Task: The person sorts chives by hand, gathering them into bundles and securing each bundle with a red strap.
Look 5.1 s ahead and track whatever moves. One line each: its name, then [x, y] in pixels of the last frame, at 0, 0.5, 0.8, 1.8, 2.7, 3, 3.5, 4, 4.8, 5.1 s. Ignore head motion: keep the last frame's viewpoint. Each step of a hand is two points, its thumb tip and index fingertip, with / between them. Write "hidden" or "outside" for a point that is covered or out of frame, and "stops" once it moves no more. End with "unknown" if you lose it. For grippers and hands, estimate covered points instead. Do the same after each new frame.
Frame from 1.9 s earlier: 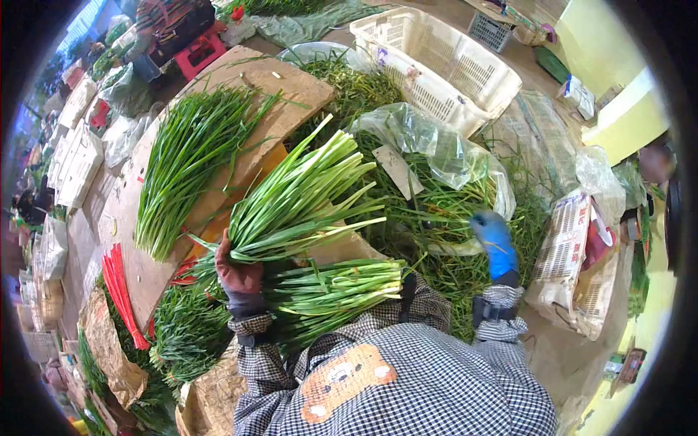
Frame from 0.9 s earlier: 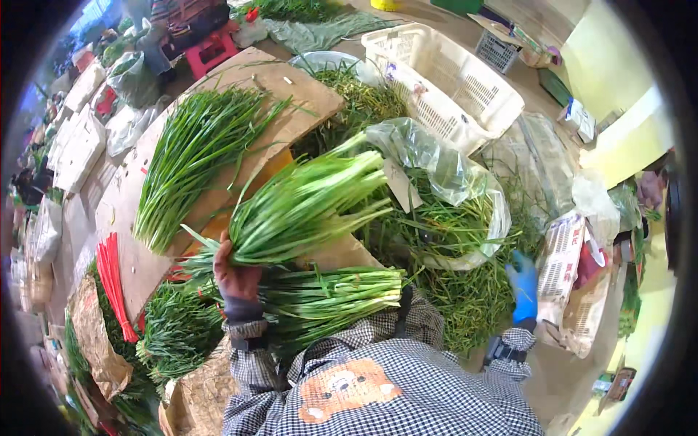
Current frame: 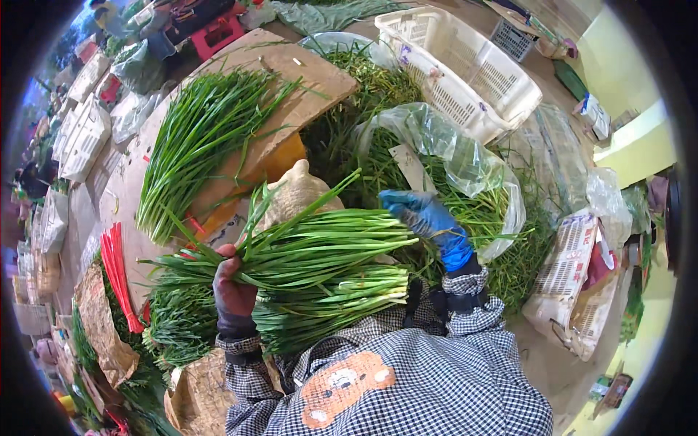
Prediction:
bunch of green chives: [300, 246] [294, 247] [290, 250] [298, 253] [281, 331] [251, 310] [247, 317] [232, 321] [241, 310] [232, 303]
yellowed chive stalk: hidden hidden hidden hidden [259, 246] [259, 246] [226, 258] [221, 263] [357, 136] [439, 139]
left hand: [233, 262]/[231, 246] [224, 258]/[226, 237] [222, 263]/[223, 244] [225, 269]/[227, 248] [169, 322]/[180, 325] [171, 309]/[166, 298] [187, 322]/[187, 310] [166, 334]/[169, 316] [162, 302]/[160, 277] [149, 288]/[150, 262]
right hand: [392, 210]/[386, 198] [397, 211]/[393, 212] [483, 225]/[487, 208] [461, 232]/[466, 219] [407, 204]/[404, 187] [374, 216]/[370, 200] [308, 243]/[298, 223] [293, 258]/[294, 248] [397, 173]/[400, 168] [454, 179]/[456, 174]

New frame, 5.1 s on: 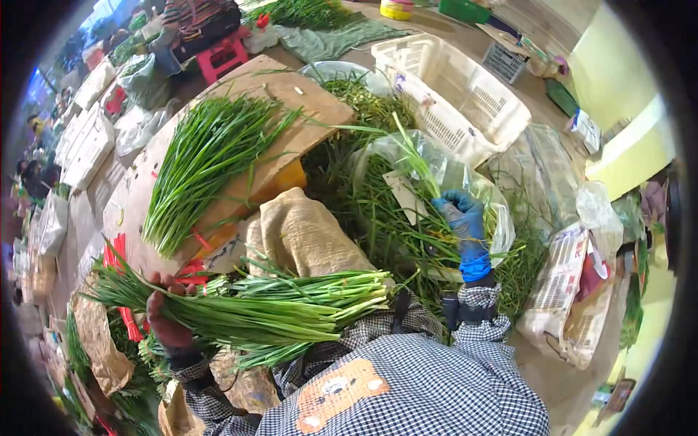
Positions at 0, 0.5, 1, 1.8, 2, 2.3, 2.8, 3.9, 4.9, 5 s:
bunch of green chives: [231, 315] [203, 244] [300, 118] [281, 141] [266, 168] [271, 166] stops
left hand: [153, 296]/[154, 272] [134, 193]/[150, 163] [290, 95]/[297, 59] [309, 215]/[325, 203] [294, 212]/[311, 202] [301, 217]/[311, 210] [313, 224]/[318, 218] [293, 230]/[315, 226] [319, 234]/[320, 232] [318, 232]/[320, 228]
right hand: [438, 201]/[441, 197] [472, 215]/[478, 189] [300, 170]/[305, 136] [304, 149]/[307, 129] [338, 184]/[340, 177] [312, 200]/[321, 200] [304, 209]/[302, 203] [284, 178]/[285, 161] [303, 224]/[308, 183] [306, 221]/[309, 185]

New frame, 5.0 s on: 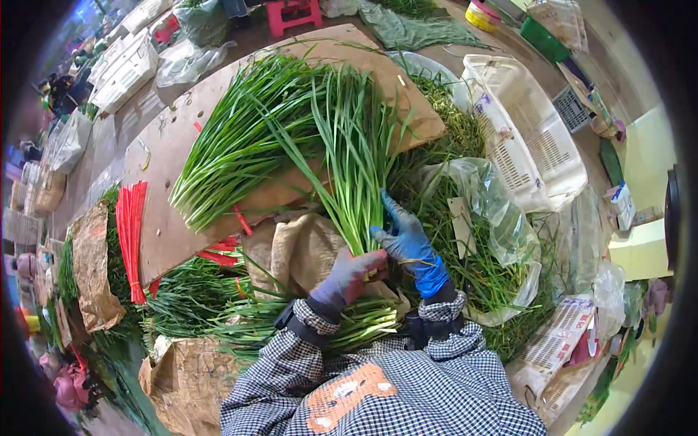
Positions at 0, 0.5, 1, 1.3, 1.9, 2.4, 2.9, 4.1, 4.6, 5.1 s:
bunch of green chives: [357, 166] [358, 168] [362, 160] [358, 158] [364, 172] [369, 157] [382, 174] [379, 178] [387, 179] [385, 182]
left hand: [384, 253]/[386, 247] [370, 249]/[383, 247] [381, 250]/[386, 248] [385, 253]/[390, 247] [384, 252]/[388, 245] [395, 263]/[388, 236] [389, 251]/[385, 232] [392, 258]/[391, 249] [380, 247]/[390, 239] [365, 234]/[397, 244]
right hand: [371, 233]/[383, 193] [392, 205]/[399, 179] [339, 217]/[362, 199] [352, 195]/[357, 189] [475, 183]/[476, 184] [368, 241]/[384, 201] [392, 227]/[388, 220] [444, 221]/[445, 209] [398, 230]/[402, 210] [401, 227]/[397, 211]

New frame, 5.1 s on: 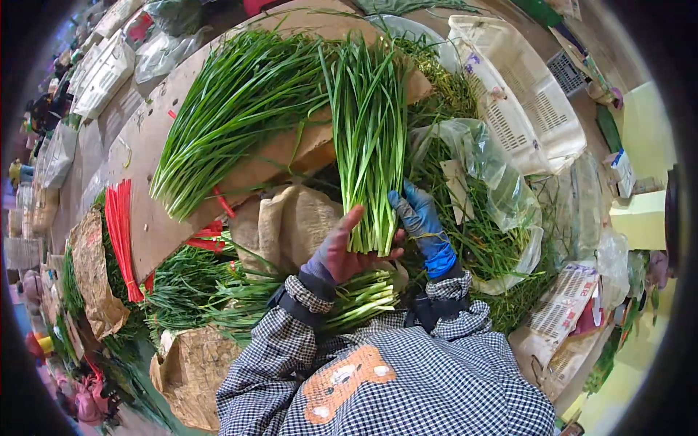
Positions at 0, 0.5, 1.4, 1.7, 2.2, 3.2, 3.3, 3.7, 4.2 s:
left hand: [353, 203]/[388, 212] [365, 209]/[389, 212] [362, 200]/[398, 199] [352, 192]/[399, 197] [344, 193]/[394, 194] [340, 192]/[393, 194] [340, 192]/[393, 194] [342, 192]/[399, 195] [381, 211]/[396, 203]
right hand: [391, 193]/[387, 177] [405, 191]/[407, 176] [449, 223]/[445, 212] [557, 263]/[563, 250] [366, 246]/[377, 231] [434, 239]/[441, 231] [395, 233]/[405, 223] [419, 216]/[421, 213] [406, 210]/[408, 207]

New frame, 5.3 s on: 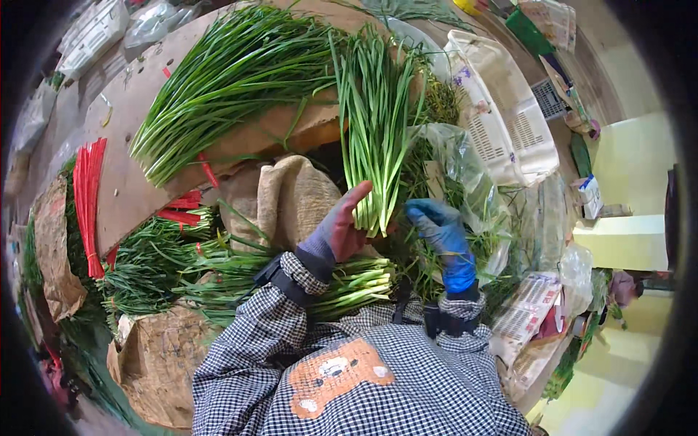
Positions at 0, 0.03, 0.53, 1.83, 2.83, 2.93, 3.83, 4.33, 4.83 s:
bunch of green chives: [375, 134] [375, 134] [372, 132] [372, 133] [409, 135] [373, 87] [206, 86] hidden hidden
large pile of green chives: [227, 84] [227, 84] [227, 84] [227, 84] [227, 84] [227, 84] [227, 84] [234, 75] [243, 75]
left hand: [364, 184]/[389, 192] [362, 185]/[387, 193] [380, 204]/[382, 195] [341, 179]/[382, 185] [321, 181]/[331, 112] [281, 145]/[282, 62] [147, 178]/[127, 132] [183, 104]/[163, 93] [184, 107]/[177, 86]
right hand: [420, 214]/[424, 209] [411, 214]/[415, 208] [390, 209]/[393, 205] [385, 180]/[380, 175] [374, 197]/[370, 174] [367, 187]/[366, 161] [332, 183]/[327, 163] [331, 185]/[329, 170] [350, 193]/[347, 178]

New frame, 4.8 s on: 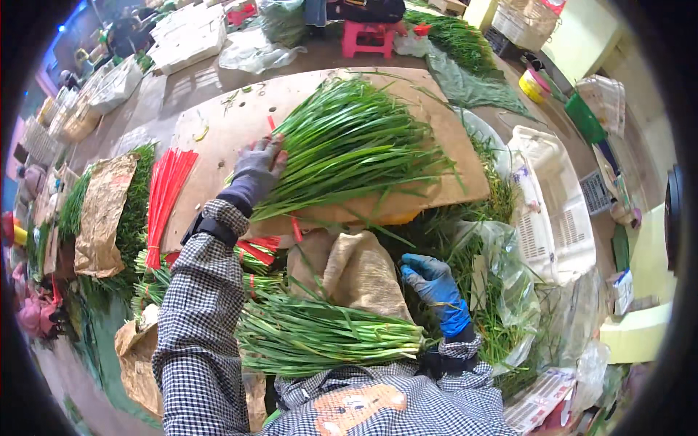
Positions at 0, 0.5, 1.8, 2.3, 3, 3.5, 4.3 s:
bunch of green chives: [325, 336] [325, 336] [325, 336] [325, 336] [328, 327] [336, 320] [338, 275]
large pile of green chives: [338, 147] [339, 153] [335, 141] [333, 143] [341, 162] stops
left hand: [282, 158]/[278, 136] [272, 184]/[251, 145] [273, 203]/[262, 150] [269, 195]/[254, 134] [358, 364]/[368, 307] [357, 351]/[372, 304] [359, 304]/[360, 274]
right hand: [406, 272]/[406, 259] [434, 292]/[434, 282] [316, 228]/[312, 224] [370, 257]/[372, 243] [393, 353]/[396, 309] [408, 322]/[406, 309] [402, 329]/[419, 284]

